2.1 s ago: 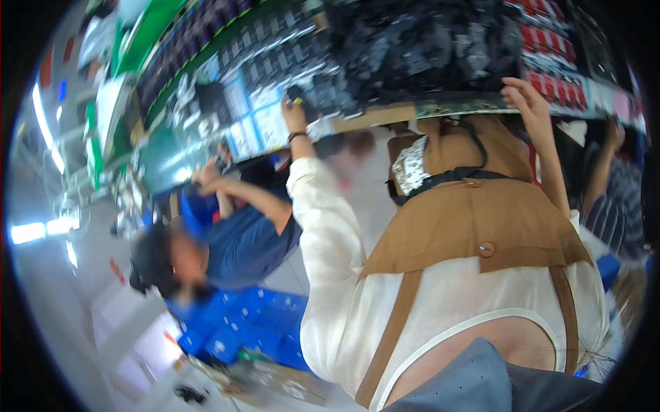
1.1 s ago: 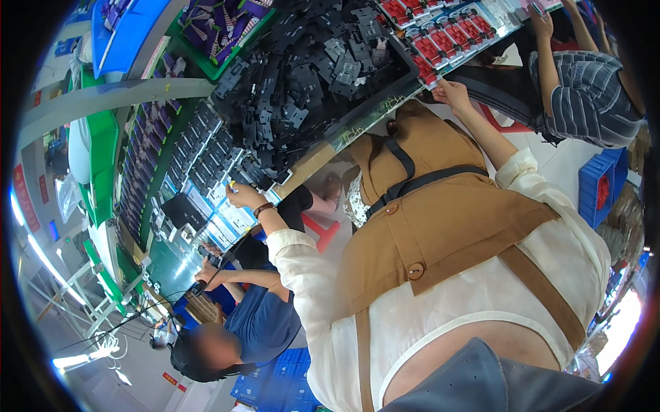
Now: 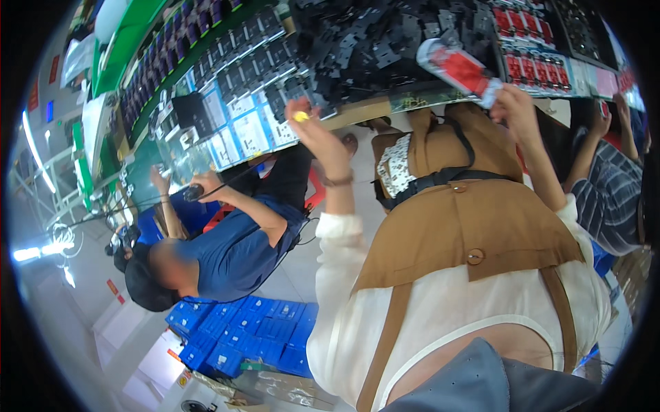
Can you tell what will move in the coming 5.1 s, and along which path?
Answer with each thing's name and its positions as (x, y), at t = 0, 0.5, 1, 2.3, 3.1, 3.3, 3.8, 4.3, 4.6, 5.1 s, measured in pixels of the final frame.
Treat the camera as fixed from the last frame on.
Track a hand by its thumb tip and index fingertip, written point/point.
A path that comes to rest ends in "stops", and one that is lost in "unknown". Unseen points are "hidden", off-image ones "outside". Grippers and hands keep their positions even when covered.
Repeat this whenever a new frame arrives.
white toy car body with red interior: (459, 70) (368, 107) (431, 112) (553, 124) (574, 127) (553, 129) (539, 123) (543, 120) (549, 114) (538, 111)
black plastic chassis plate: hidden (445, 43) (509, 16) (577, 160) (547, 146) (540, 145) (538, 136) (540, 131) (543, 127) (555, 141)
left hand: (306, 114)/(295, 101) (323, 118)/(351, 89) (375, 102)/(416, 90) (538, 95)/(538, 114) (553, 98)/(558, 123) (536, 101)/(538, 120) (518, 91)/(523, 109) (521, 90)/(528, 112) (528, 84)/(534, 107) (518, 83)/(522, 99)
right hand: (496, 90)/(491, 97) (455, 54)/(437, 29) (503, 29)/(497, 0) (574, 164)/(587, 184) (552, 157)/(551, 156) (541, 151)/(546, 156) (530, 149)/(548, 141) (533, 144)/(551, 134) (536, 139)/(553, 130) (548, 150)/(563, 148)

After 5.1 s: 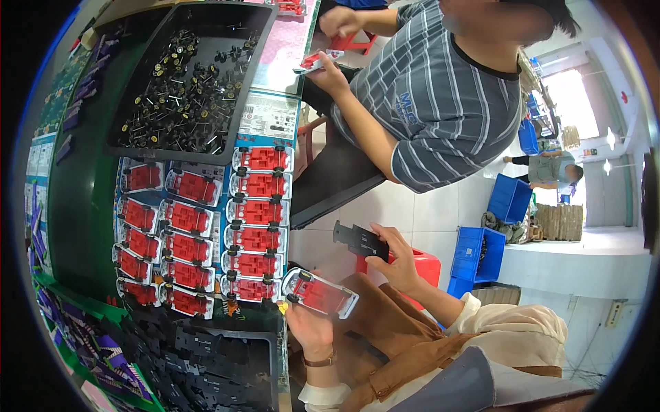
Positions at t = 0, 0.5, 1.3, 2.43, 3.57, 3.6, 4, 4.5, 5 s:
white toy car body with red interior: (321, 294) (326, 294) hidden (300, 409) outside outside outside outside outside
black plastic chassis plate: (361, 241) (367, 229) (363, 237) (306, 407) outside outside outside outside outside
right hand: (370, 260)/(373, 230) (378, 250)/(374, 232) (376, 254)/(368, 240) (327, 385)/(311, 382) outside outside outside outside outside

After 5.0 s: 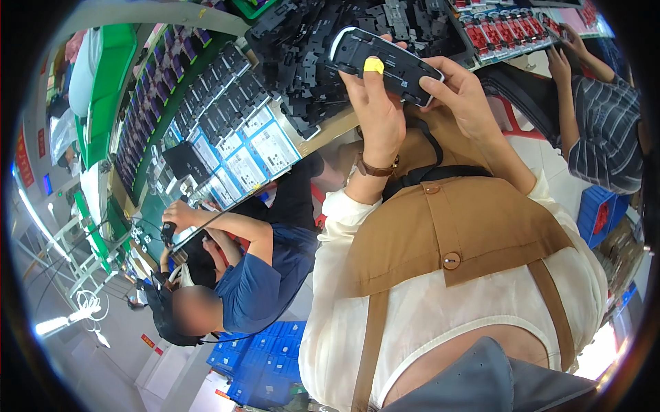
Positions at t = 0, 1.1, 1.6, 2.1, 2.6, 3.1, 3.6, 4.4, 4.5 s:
white toy car body with red interior: (386, 67) (377, 72) (266, 119) (290, 127) stops
black plastic chassis plate: (387, 68) (378, 73) (268, 120) (290, 127) stops
white toy car body with red interior: (475, 36) (475, 36) (475, 36) (475, 36) (475, 36) (494, 90) (432, 68) (436, 67) (440, 67)
left hand: (371, 63)/(354, 41) (360, 64)/(352, 45) (275, 122)/(261, 114) (281, 131)/(273, 123) (271, 140)/(263, 137) (310, 101)/(308, 88) (353, 67)/(390, 45) (376, 49)/(408, 42) (379, 49)/(411, 42)
right hand: (426, 80)/(416, 68) (414, 89)/(407, 74) (415, 78)/(404, 61) (450, 81)/(444, 74) (474, 56)/(471, 64) (503, 107)/(497, 111) (443, 87)/(437, 91) (435, 10)/(437, 2) (437, 10)/(437, 1)

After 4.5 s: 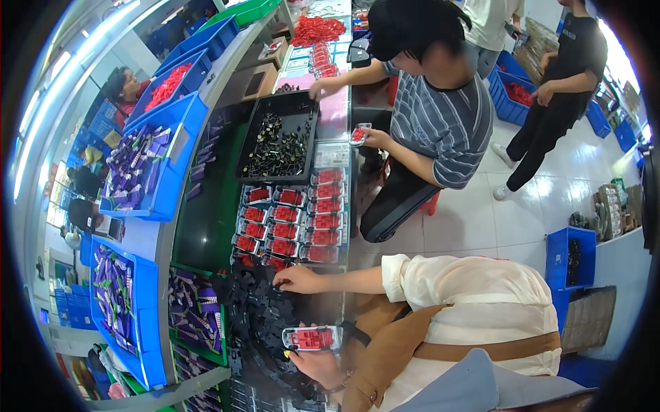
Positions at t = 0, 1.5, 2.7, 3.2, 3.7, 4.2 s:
white toy car body with red interior: (312, 338) (269, 379) (287, 389) (288, 392) (304, 411) outside
black plastic chassis plate: (278, 287) (291, 329) (301, 368) (297, 376) (307, 408) outside
left hand: (287, 351)/(294, 329) (265, 376)/(267, 348) (288, 379)/(278, 372) (293, 387)/(287, 384) (304, 411)/(301, 410) outside
right hand: (283, 289)/(278, 284) (304, 344)/(285, 329) (309, 369)/(301, 359) (305, 365)/(296, 358) (325, 320)/(318, 317) (332, 305)/(327, 303)

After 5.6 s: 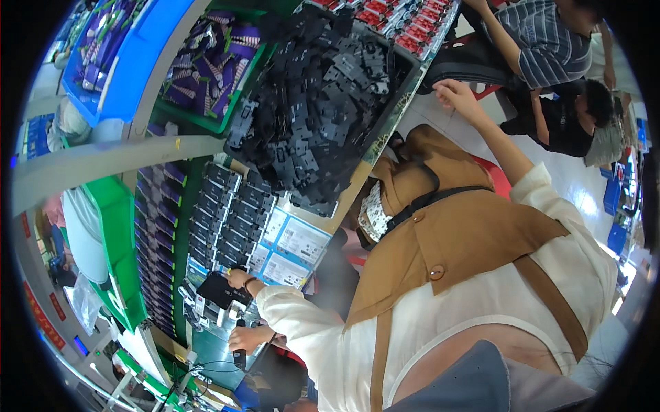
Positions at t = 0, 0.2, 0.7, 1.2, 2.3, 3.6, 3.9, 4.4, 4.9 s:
white toy car body with red interior: (409, 44) (409, 44) (409, 44) (344, 124) (368, 117) (368, 108) (365, 115) (358, 130) (344, 139)
black plastic chassis plate: hidden hidden hidden hidden (448, 118) (387, 107) (377, 116) (366, 133) (347, 147)
left hand: (225, 275)/(221, 274) (217, 274)/(215, 272) (274, 175)/(269, 165) (326, 135)/(331, 100) (340, 125)/(360, 88) (382, 112)/(367, 94) (365, 118)/(352, 102) (347, 133)/(344, 120) (341, 153)/(333, 150)
right hand: (436, 87)/(432, 86) (428, 61)/(426, 67) (430, 48)/(430, 56) (394, 96)/(392, 104) (446, 123)/(433, 110) (399, 121)/(380, 81) (411, 92)/(390, 88) (401, 123)/(383, 115) (376, 148)/(361, 131)

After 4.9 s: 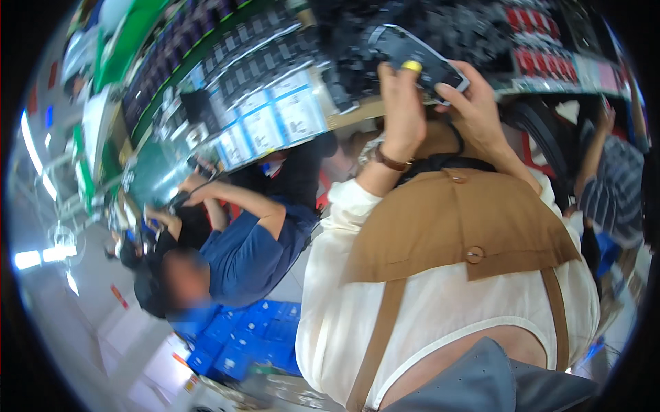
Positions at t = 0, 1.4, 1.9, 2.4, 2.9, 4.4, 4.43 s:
white toy car body with red interior: (418, 62) (329, 95) (319, 91) stops
black plastic chassis plate: (418, 64) (329, 95) (319, 91) stops
white toy car body with red interior: (527, 62) (527, 62) (527, 62) (539, 71) (458, 66) (473, 75) (473, 76)
left hand: (408, 65)/(403, 57) (318, 105)/(311, 98) (312, 93)/(299, 85) (415, 62)/(418, 50) (405, 56)/(437, 41) (409, 51)/(452, 41) (409, 52)/(453, 42)
right hand: (439, 88)/(438, 68) (455, 89)/(452, 80) (521, 81)/(518, 86) (537, 88)/(530, 90) (494, 71)/(486, 74) (519, 65)/(496, 78) (519, 66)/(496, 77)

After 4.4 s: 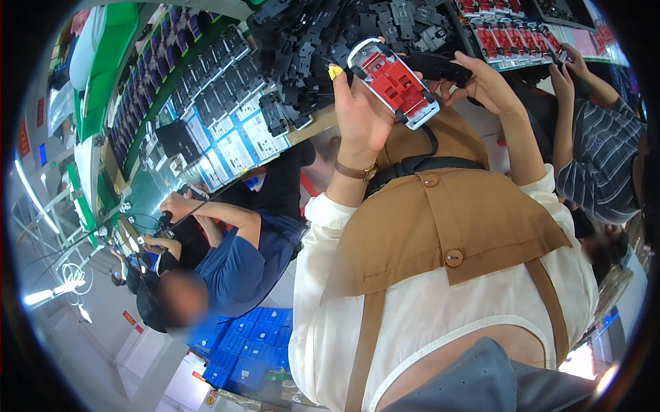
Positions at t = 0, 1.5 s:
white toy car body with red interior: (393, 83) (381, 68)
black plastic chassis plate: (437, 68) (388, 70)
left hand: (329, 70)/(379, 45) (380, 65)/(371, 43)
right hand: (461, 54)/(439, 71) (407, 95)/(416, 57)

